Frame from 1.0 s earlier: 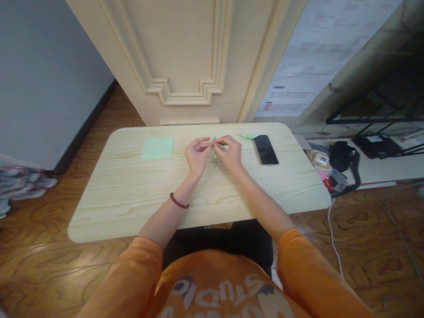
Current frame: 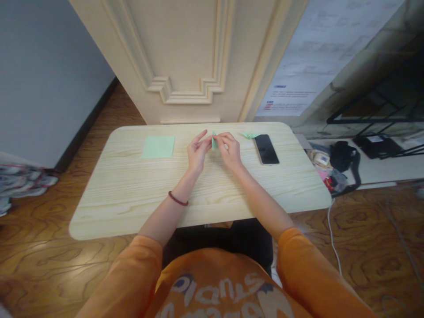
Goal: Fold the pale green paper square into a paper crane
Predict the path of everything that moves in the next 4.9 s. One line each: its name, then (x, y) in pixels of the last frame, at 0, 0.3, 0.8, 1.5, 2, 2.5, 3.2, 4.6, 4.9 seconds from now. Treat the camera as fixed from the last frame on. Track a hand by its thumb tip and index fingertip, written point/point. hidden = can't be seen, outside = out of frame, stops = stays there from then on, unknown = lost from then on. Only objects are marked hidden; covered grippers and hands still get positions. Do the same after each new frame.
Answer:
partly folded pale green paper: (214, 141) (216, 140) (215, 144) (210, 147) (209, 148) (208, 148) (207, 150) (215, 142) (213, 143)
right hand: (216, 138)/(210, 139) (215, 140)/(215, 135) (217, 138)/(219, 138) (212, 143)/(214, 144) (211, 144)/(215, 145) (212, 144)/(214, 145) (210, 147)/(211, 148) (216, 137)/(214, 138) (212, 141)/(211, 137)

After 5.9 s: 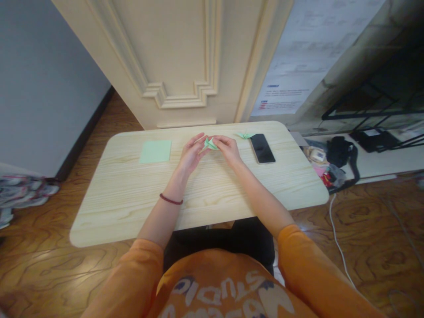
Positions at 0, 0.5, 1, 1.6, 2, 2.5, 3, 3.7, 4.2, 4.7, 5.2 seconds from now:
left hand: (206, 142)/(204, 135) (209, 146)/(206, 139) (208, 144)/(203, 142) (211, 146)/(207, 139) (211, 145)/(207, 138) (212, 144)/(210, 141) (211, 144)/(208, 141) (208, 142)/(206, 143) (209, 142)/(206, 143) (208, 143)/(206, 145) (210, 144)/(209, 147)
right hand: (211, 139)/(210, 139) (210, 138)/(211, 141) (210, 142)/(211, 140) (215, 144)/(212, 134) (214, 144)/(208, 134) (213, 143)/(206, 129) (212, 144)/(208, 130) (211, 141)/(213, 134) (211, 140)/(212, 137) (210, 142)/(209, 141) (209, 144)/(210, 143)

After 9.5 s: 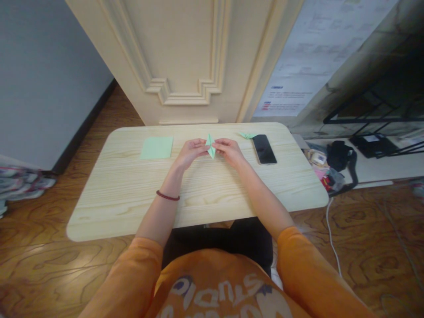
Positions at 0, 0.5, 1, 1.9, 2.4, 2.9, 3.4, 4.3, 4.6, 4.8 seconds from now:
left hand: (212, 147)/(209, 145) (212, 147)/(209, 145) (213, 147)/(209, 146) (216, 152)/(209, 150) stops
right hand: (211, 145)/(214, 143) (210, 145)/(214, 144) (210, 145)/(214, 144) (211, 142)/(212, 143) (212, 143)/(212, 144) (213, 141)/(215, 143) (215, 137)/(217, 143) (212, 140)/(215, 145) stops

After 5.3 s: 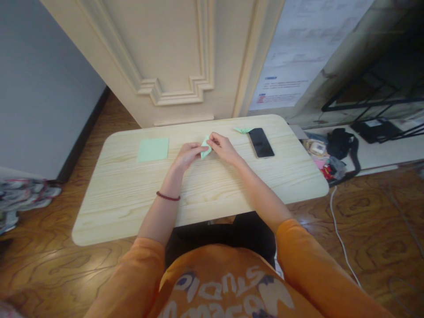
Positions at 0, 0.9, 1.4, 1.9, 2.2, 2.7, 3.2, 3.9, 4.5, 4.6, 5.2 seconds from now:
left hand: (211, 148)/(206, 149) (208, 146)/(203, 147) (208, 145)/(202, 146) (208, 146)/(202, 145) (209, 145)/(202, 145) (207, 142)/(201, 143) (205, 138)/(199, 139) (205, 138)/(201, 135) (206, 140)/(200, 135) stops
right hand: (206, 141)/(212, 146) (203, 143)/(209, 147) (204, 144)/(209, 147) (207, 146)/(209, 147) (208, 147)/(209, 148) (206, 143)/(210, 145) (202, 144)/(205, 148) (203, 146)/(206, 148) (203, 150)/(205, 149) stops

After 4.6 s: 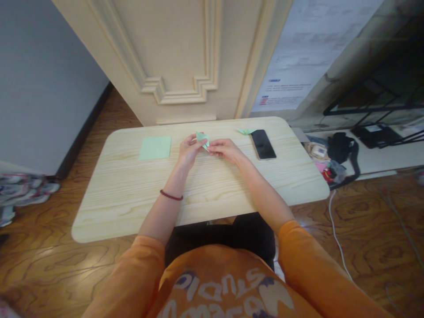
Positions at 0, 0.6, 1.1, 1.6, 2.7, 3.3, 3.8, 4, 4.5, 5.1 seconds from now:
partly folded pale green paper: (203, 140) (204, 142) (202, 142) (202, 142) (206, 144) (210, 145) (209, 145) (209, 145) (204, 139) (205, 140)
right hand: (206, 150)/(208, 149) (206, 151)/(209, 151) (206, 149)/(210, 150) (209, 147)/(212, 148) (207, 143)/(212, 146) (212, 142)/(214, 143) (210, 141)/(216, 144) (207, 140)/(215, 144) (205, 142)/(211, 147) (204, 144)/(211, 149)

